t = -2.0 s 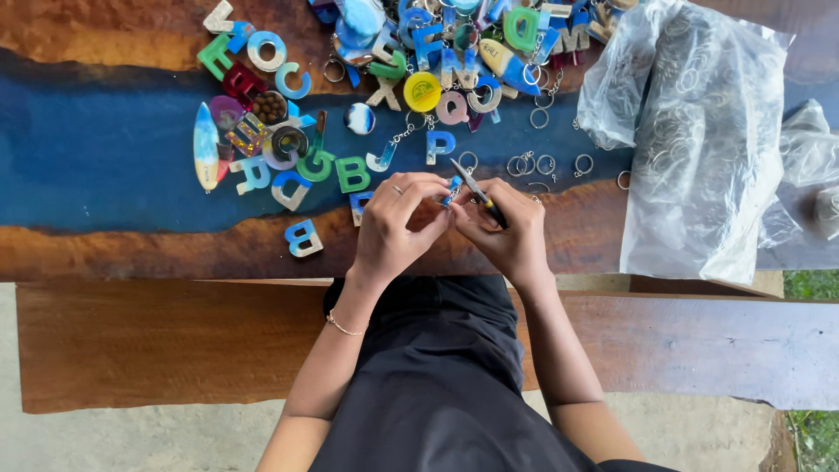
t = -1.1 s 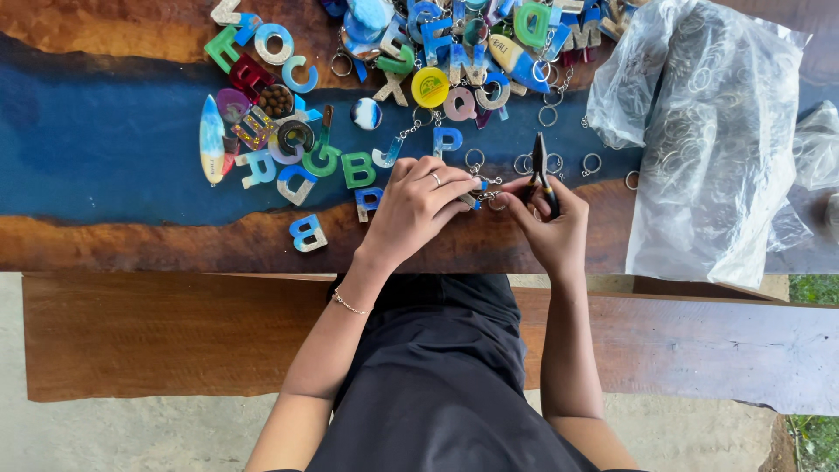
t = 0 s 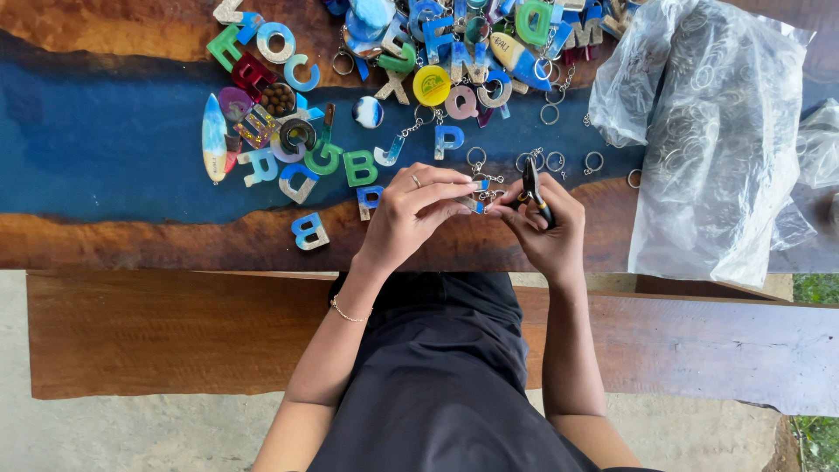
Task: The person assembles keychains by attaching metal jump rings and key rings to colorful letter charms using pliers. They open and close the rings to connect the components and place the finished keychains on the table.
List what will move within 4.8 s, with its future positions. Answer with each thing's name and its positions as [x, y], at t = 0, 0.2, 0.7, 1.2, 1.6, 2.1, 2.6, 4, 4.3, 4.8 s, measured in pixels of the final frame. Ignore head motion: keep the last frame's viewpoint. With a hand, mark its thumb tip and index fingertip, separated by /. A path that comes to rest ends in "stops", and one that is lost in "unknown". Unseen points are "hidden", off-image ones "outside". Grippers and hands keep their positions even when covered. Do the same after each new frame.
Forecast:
needle-nose pliers: [532, 191] [535, 206] [473, 237] [579, 153] [628, 123] [660, 111] [638, 119] [527, 159] stops
blue and white letter charm: [478, 195] [476, 194] [466, 191] [451, 198] [452, 194] [448, 198] [450, 199] [466, 192] stops
large clear bag of key rings: [708, 139] [708, 139] [708, 139] [708, 139] [723, 142] [729, 140] [726, 138] [699, 143] stops
left hand: [472, 205]/[474, 194] [473, 206]/[476, 190] [472, 207]/[470, 205] [454, 204]/[453, 202] [452, 200]/[451, 200] [451, 200]/[451, 200] [455, 202]/[454, 202] [471, 205]/[470, 194] stops
right hand: [489, 206]/[539, 232] [493, 204]/[538, 236] [486, 219]/[490, 236] [562, 152]/[575, 183] [610, 125]/[629, 152] [648, 124]/[650, 134] [608, 148]/[638, 157] [480, 178]/[519, 208] stops

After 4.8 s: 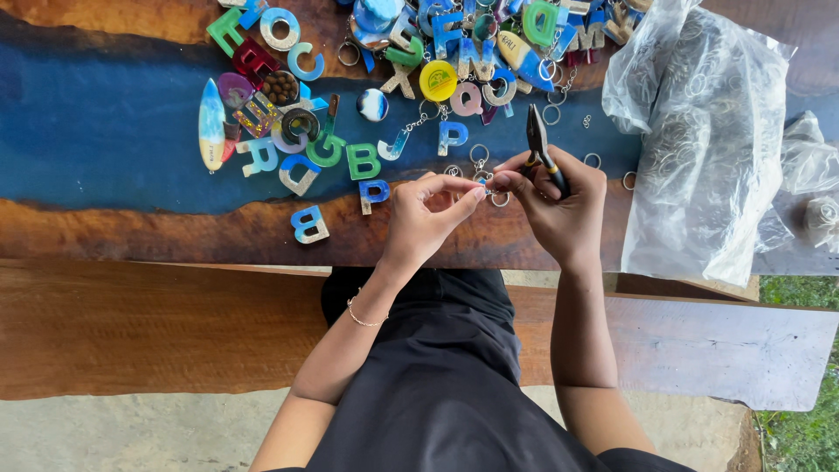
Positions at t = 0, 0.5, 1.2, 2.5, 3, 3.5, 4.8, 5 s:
needle-nose pliers: [541, 151] [548, 148] [517, 194] [513, 197] [514, 197] [515, 200] [566, 210] [566, 217]
blue and white letter charm: [480, 184] [482, 184] [460, 184] [470, 190] [473, 194] [475, 196] [499, 199] [498, 197]
right hand: [490, 170]/[531, 200] [503, 165]/[543, 200] [515, 212]/[538, 225] [515, 213]/[527, 224] [520, 208]/[527, 224] [520, 206]/[533, 229] [505, 210]/[552, 245] [503, 209]/[534, 237]

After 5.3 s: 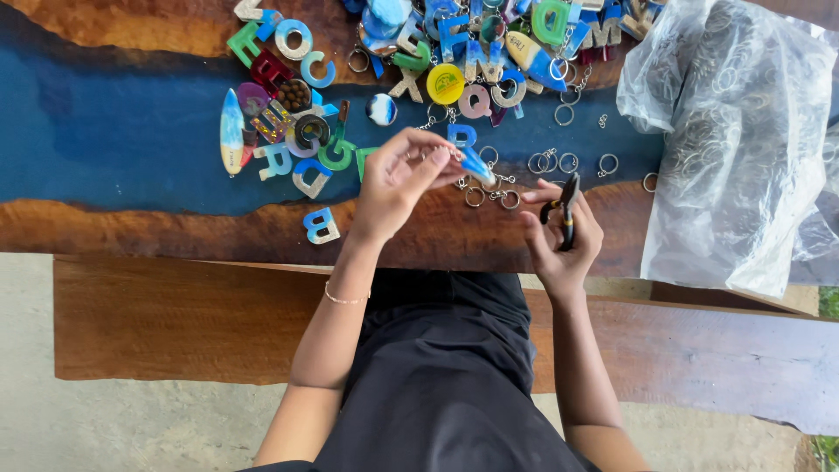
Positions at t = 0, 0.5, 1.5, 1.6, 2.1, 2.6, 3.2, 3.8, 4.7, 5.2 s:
needle-nose pliers: [566, 210] [583, 210] [582, 209] [585, 209] [584, 215] [688, 190] [777, 90] [774, 98] [599, 151] [596, 137]
blue and white letter charm: [476, 167] [474, 41] hidden hidden hidden hidden hidden hidden hidden hidden
large clear bag of key rings: [726, 144] [726, 144] [726, 144] [726, 144] [726, 144] [726, 144] [741, 151] [743, 155] [726, 155] [726, 155]
left hand: [447, 152]/[455, 145] [459, 13]/[466, 23] unknown
right hand: [524, 211]/[554, 245] [559, 207]/[550, 216] [555, 209]/[561, 245] [558, 208]/[563, 245] [562, 213]/[575, 249] [659, 188]/[663, 183] [733, 91]/[731, 119] [735, 97]/[729, 123] [582, 158]/[612, 184] [576, 158]/[599, 178]

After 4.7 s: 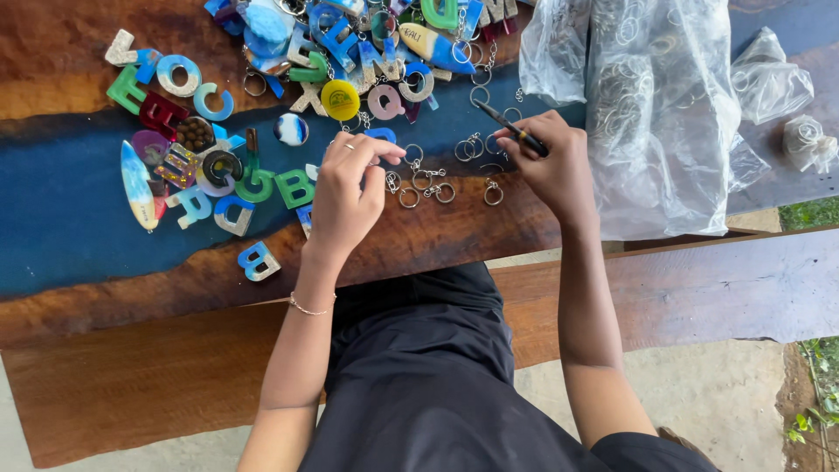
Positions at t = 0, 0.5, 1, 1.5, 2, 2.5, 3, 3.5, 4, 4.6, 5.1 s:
needle-nose pliers: [514, 131] [509, 117] [535, 111] [490, 134] [499, 174] [476, 188] [480, 183] [457, 185] [458, 187] [476, 177] [480, 172]
metal key ring with chain: [493, 194] [493, 194] [493, 194] [493, 194] [464, 199] [470, 202] [472, 196] [456, 194] [458, 197] [453, 209] [448, 201]
left hand: [368, 162]/[404, 159] [407, 167]/[424, 163] [431, 159]/[425, 160] [429, 155]/[436, 148] [437, 241]/[466, 207] [394, 217]/[410, 197] [353, 203]/[365, 190] [396, 218]/[392, 218] [402, 216]/[397, 222] [420, 220]/[433, 204] [412, 212]/[405, 181]
right hand: [500, 141]/[533, 162] [496, 141]/[521, 158] [518, 121]/[539, 148] [478, 157]/[499, 161] [475, 198]/[504, 204] [464, 210]/[496, 219] [459, 208]/[500, 219] [444, 208]/[483, 215] [454, 202]/[482, 215] [453, 205]/[497, 222] [448, 196]/[496, 220]

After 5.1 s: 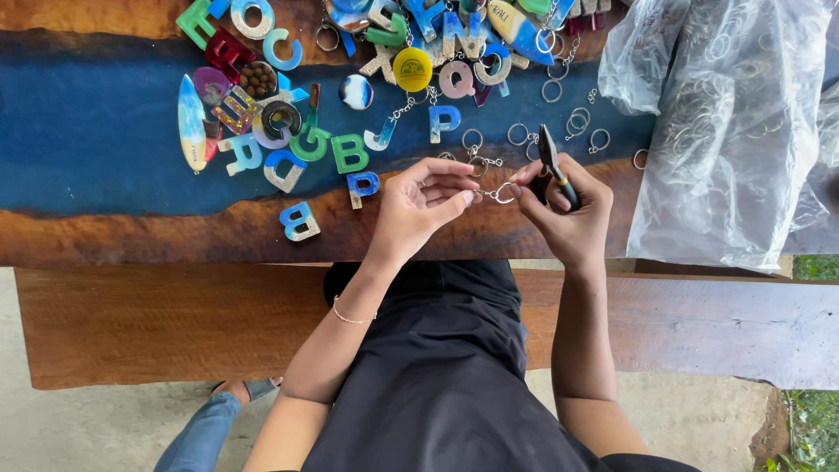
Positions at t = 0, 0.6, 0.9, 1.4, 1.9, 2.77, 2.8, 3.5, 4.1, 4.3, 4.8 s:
needle-nose pliers: [553, 168] [537, 186] [530, 185] [511, 188] [509, 193] [511, 194] [511, 194] [515, 204] [550, 200] stops
metal key ring with chain: [503, 193] [481, 189] [487, 192] [460, 194] [461, 194] [461, 193] [462, 193] [462, 197] [542, 194] [540, 193] [534, 194]
left hand: [475, 197]/[472, 165] [482, 193]/[466, 161] [485, 199]/[472, 164] [457, 173]/[441, 144] [463, 174]/[442, 146] [468, 187]/[464, 165] [465, 181]/[465, 172] [462, 181]/[470, 186] [434, 164]/[437, 166] [433, 168]/[438, 162] [329, 166]/[346, 189]
right hand: [513, 187]/[561, 220] [486, 209]/[538, 239] [485, 193]/[536, 229] [517, 202]/[533, 223] [513, 203]/[533, 226] [514, 201]/[532, 226] [515, 201]/[531, 227] [516, 214]/[541, 232] [556, 210]/[571, 231] [552, 214]/[571, 231] [549, 225]/[565, 239]

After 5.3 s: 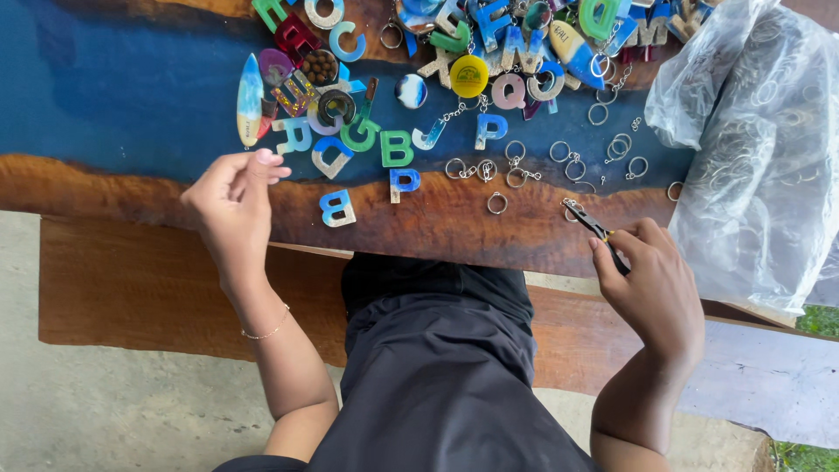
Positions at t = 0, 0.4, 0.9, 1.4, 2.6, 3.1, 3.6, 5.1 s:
blue and white letter B: [337, 208] [337, 208] [339, 209] [361, 200] [354, 183] stops
green letter B: [397, 148] [397, 148] [397, 148] [397, 148] [397, 148] [399, 148] [432, 185] [510, 197]
left hand: [264, 151]/[273, 166] [278, 163]/[288, 169] [337, 203]/[320, 188] [376, 224]/[357, 188] [357, 179]/[354, 163] [418, 157]/[388, 136] [444, 203]/[429, 173] [540, 212]/[543, 199]

